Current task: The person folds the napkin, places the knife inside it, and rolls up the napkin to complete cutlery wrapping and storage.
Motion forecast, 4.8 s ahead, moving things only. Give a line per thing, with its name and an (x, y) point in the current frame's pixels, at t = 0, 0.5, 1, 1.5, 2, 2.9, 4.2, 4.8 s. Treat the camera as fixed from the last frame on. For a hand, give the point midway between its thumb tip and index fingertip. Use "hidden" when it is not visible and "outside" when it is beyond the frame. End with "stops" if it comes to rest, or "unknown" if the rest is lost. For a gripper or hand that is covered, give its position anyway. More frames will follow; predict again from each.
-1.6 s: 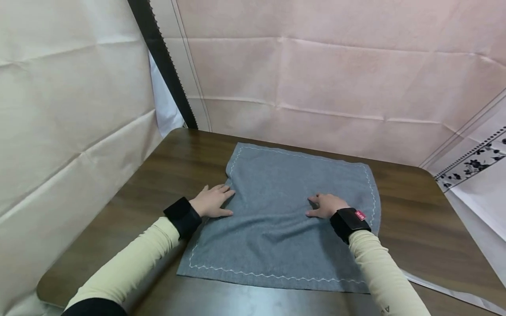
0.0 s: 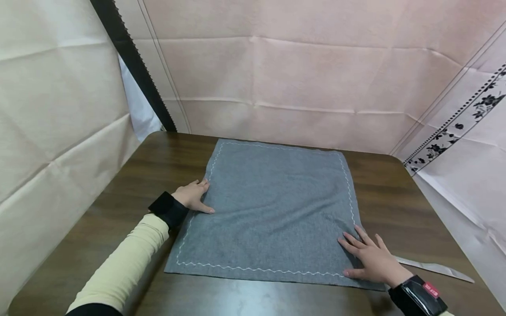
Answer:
gray cloth napkin with white stitching: (274, 207) (275, 210) (276, 212) (276, 212) (276, 212) (279, 214) (284, 214) (288, 211)
left hand: (210, 198) (209, 197) (216, 210) (210, 240) (206, 252) (183, 264) (242, 217) (242, 217)
right hand: (338, 258) (343, 266) (346, 245) (347, 247) (341, 246) (334, 249) (241, 231) (257, 217)

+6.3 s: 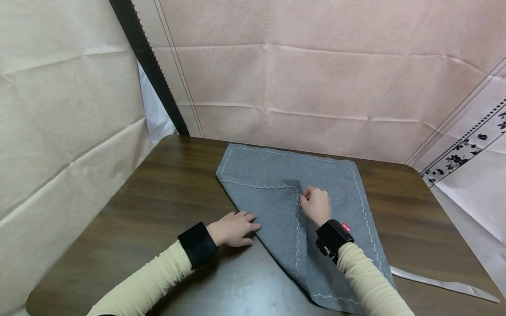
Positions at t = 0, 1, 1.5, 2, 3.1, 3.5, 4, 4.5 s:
gray cloth napkin with white stitching: (304, 218) (309, 212) (310, 209) (313, 207) (320, 200) (324, 197) stops
left hand: (255, 235) (262, 232) (269, 230) (274, 228) unknown
right hand: (301, 198) (315, 188) (324, 187) (331, 184) (350, 174) (356, 167) (357, 162) (345, 184)

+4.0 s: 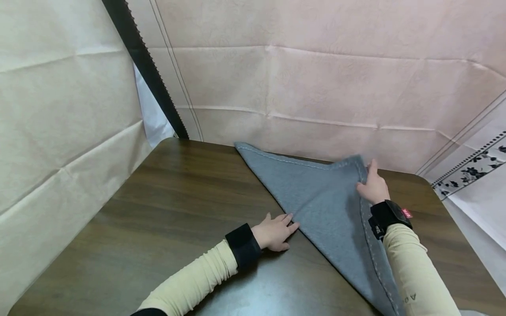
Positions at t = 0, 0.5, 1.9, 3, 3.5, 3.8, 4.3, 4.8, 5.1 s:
gray cloth napkin with white stitching: (330, 209) (329, 210) (315, 204) (301, 208) (300, 210) (294, 210) (285, 221) (279, 230) (276, 232)
right hand: (364, 172) (351, 195) (333, 222) (327, 223) (334, 240) (332, 240) (328, 242) (325, 253) (319, 251)

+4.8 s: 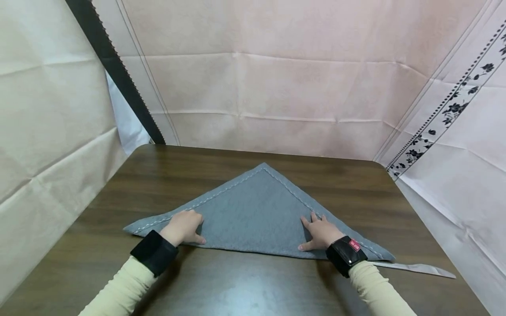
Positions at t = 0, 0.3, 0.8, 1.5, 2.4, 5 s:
left hand: (199, 237) (198, 240) (198, 240) (198, 239) (165, 234) (162, 241)
right hand: (298, 233) (293, 231) (268, 202) (280, 212) (337, 254) unknown

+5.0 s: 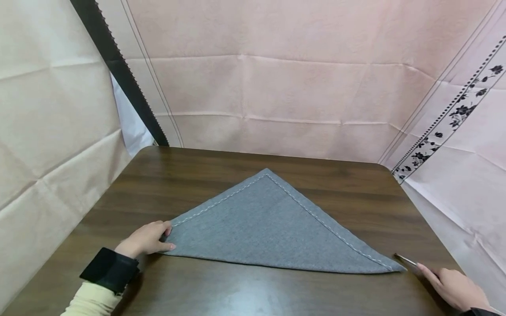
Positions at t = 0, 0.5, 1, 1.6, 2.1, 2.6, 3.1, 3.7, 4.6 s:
silver table knife: hidden (430, 263) (409, 255) (388, 248) (364, 243) (344, 238) (322, 235) (291, 236) (271, 241)
left hand: (169, 244) (169, 244) (169, 245) (169, 244) (169, 244) (169, 244) (169, 244) (168, 244) (184, 237)

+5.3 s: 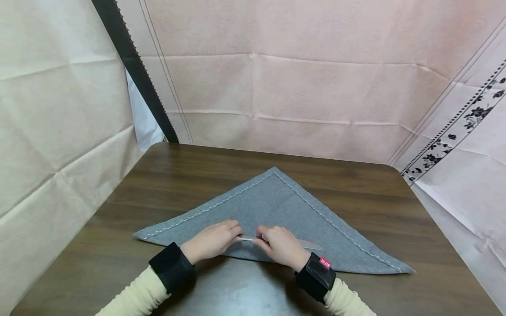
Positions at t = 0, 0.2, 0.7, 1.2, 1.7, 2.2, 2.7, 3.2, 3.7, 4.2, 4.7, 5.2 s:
silver table knife: (273, 241) (270, 241) (269, 244) (268, 247) stops
left hand: (239, 239) (236, 240) (237, 243) (233, 243) (234, 243) (234, 246) (225, 243) (174, 227) (147, 235) (146, 235) (158, 218) (169, 211)
right hand: (254, 242) (261, 246) (280, 249) (295, 254) stops

